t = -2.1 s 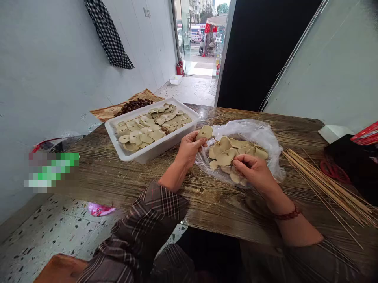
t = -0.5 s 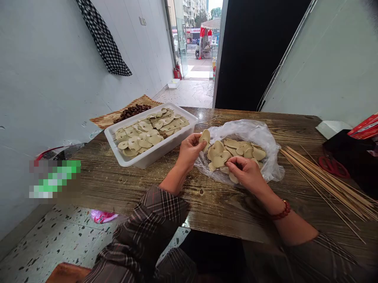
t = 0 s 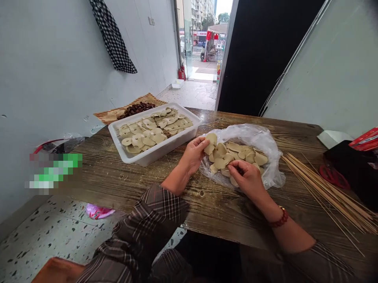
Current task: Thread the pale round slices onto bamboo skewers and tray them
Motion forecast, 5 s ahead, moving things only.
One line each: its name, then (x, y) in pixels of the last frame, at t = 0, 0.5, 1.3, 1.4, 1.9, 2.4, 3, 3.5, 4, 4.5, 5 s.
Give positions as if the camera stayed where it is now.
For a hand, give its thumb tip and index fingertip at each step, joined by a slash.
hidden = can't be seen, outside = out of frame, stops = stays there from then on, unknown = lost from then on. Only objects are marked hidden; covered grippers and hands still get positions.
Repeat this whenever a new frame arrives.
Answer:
left hand: (212, 141)/(210, 141) (209, 140)/(207, 143) (212, 143)/(212, 143) (212, 143)/(211, 143) (214, 143)/(212, 144) (215, 146)/(213, 146) stops

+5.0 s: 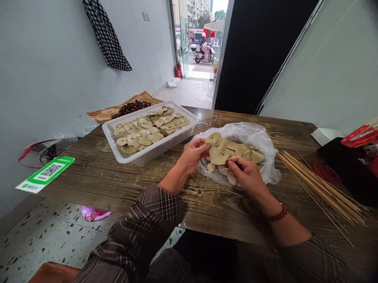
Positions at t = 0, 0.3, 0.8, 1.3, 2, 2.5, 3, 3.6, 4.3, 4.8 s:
bamboo skewer with pale slices: (220, 153) (218, 152) (213, 152) (210, 149) (217, 153) (243, 134) (255, 130) (254, 128) (226, 153) (224, 159)
pale round slice: (213, 140) (212, 140) (208, 140) (204, 138) (213, 142) (244, 123) (256, 120) (256, 118) (220, 142) (216, 147)
left hand: (213, 145)/(208, 145) (209, 138)/(210, 138) (210, 141)/(210, 139) (207, 138)/(206, 138) (217, 144)/(215, 143) (208, 135)/(208, 135) (224, 151)/(228, 149) (234, 147)/(233, 148) (208, 142)/(206, 138) (201, 137)/(199, 134)
right hand: (228, 163)/(226, 167) (226, 162)/(225, 167) (224, 165)/(221, 168) (224, 165)/(222, 169) (226, 164)/(225, 169) (250, 150)/(246, 152) (258, 145)/(253, 147) (259, 143)/(252, 145) (237, 162)/(235, 165) (235, 166)/(233, 170)

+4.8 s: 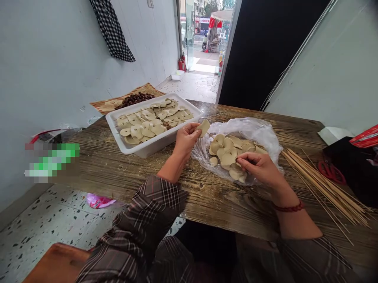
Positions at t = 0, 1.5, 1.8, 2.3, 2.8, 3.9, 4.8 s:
pale round slice: (203, 128) (206, 130) (205, 131) (207, 133) (208, 133) (212, 130) (212, 132)
left hand: (204, 131)/(202, 128) (206, 132)/(204, 130) (204, 130)/(203, 129) (207, 132)/(205, 132) (206, 133)/(207, 131) (205, 126)/(205, 126) (216, 137)/(216, 134)
right hand: (237, 160)/(235, 165) (237, 160)/(234, 163) (236, 161)/(233, 163) (235, 161)/(233, 164) (235, 160)/(233, 164) (234, 157)/(231, 161) (231, 159)/(228, 162)

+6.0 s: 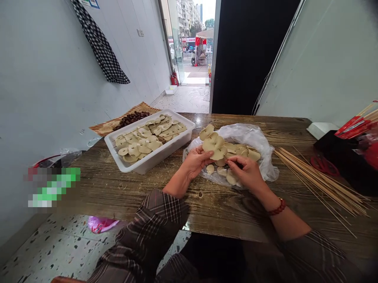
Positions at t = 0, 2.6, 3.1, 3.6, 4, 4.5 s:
bamboo skewer with pale slices: (215, 146) (149, 136) hidden hidden hidden hidden
right hand: (227, 161)/(225, 163) (147, 125)/(147, 126) (121, 151)/(127, 141) (113, 142)/(114, 135) (135, 178)/(125, 179) (268, 172)/(267, 177)

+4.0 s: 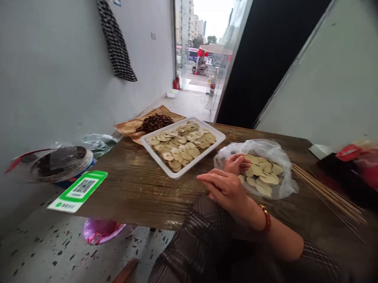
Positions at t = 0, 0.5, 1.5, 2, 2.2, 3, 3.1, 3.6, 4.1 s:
bare bamboo skewer: hidden hidden hidden hidden hidden (330, 170) (326, 172) (271, 153) (294, 157)
left hand: (240, 157)/(242, 156) (244, 153)/(243, 152) (242, 157)/(239, 157) (242, 157)/(238, 156) (241, 156)/(238, 156) (243, 157)/(239, 157) (246, 158)/(242, 157) (261, 167)/(258, 169) (262, 169)/(255, 172)
right hand: (202, 182)/(192, 182) (294, 183)/(291, 187) unknown

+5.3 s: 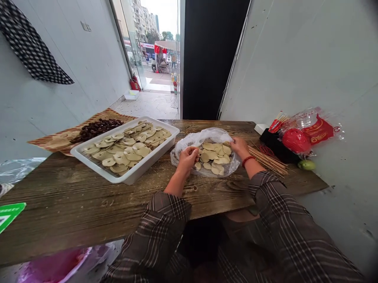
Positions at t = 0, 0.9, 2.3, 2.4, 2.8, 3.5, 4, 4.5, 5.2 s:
bare bamboo skewer: hidden hidden hidden hidden (219, 156) (220, 163) (218, 172) (215, 170) (213, 164)
pale oval slice: hidden hidden (199, 151) (200, 149) (198, 152) (199, 151) (190, 146) stops
white plastic bag of slices: (208, 153) (203, 154) (216, 146) stops
left hand: (201, 148)/(199, 151) (198, 153)/(199, 152) (199, 155)/(203, 156) (196, 153)/(199, 154) (193, 148)/(193, 147) (194, 155)/(194, 154) (189, 144)/(184, 145) stops
right hand: (230, 142)/(231, 143) (231, 135)/(230, 132) (209, 143)/(207, 145) (210, 143)/(208, 145) (213, 141)/(210, 143) (210, 144)/(206, 146) (203, 157)/(195, 152) (202, 160)/(194, 156) (205, 152)/(202, 153)

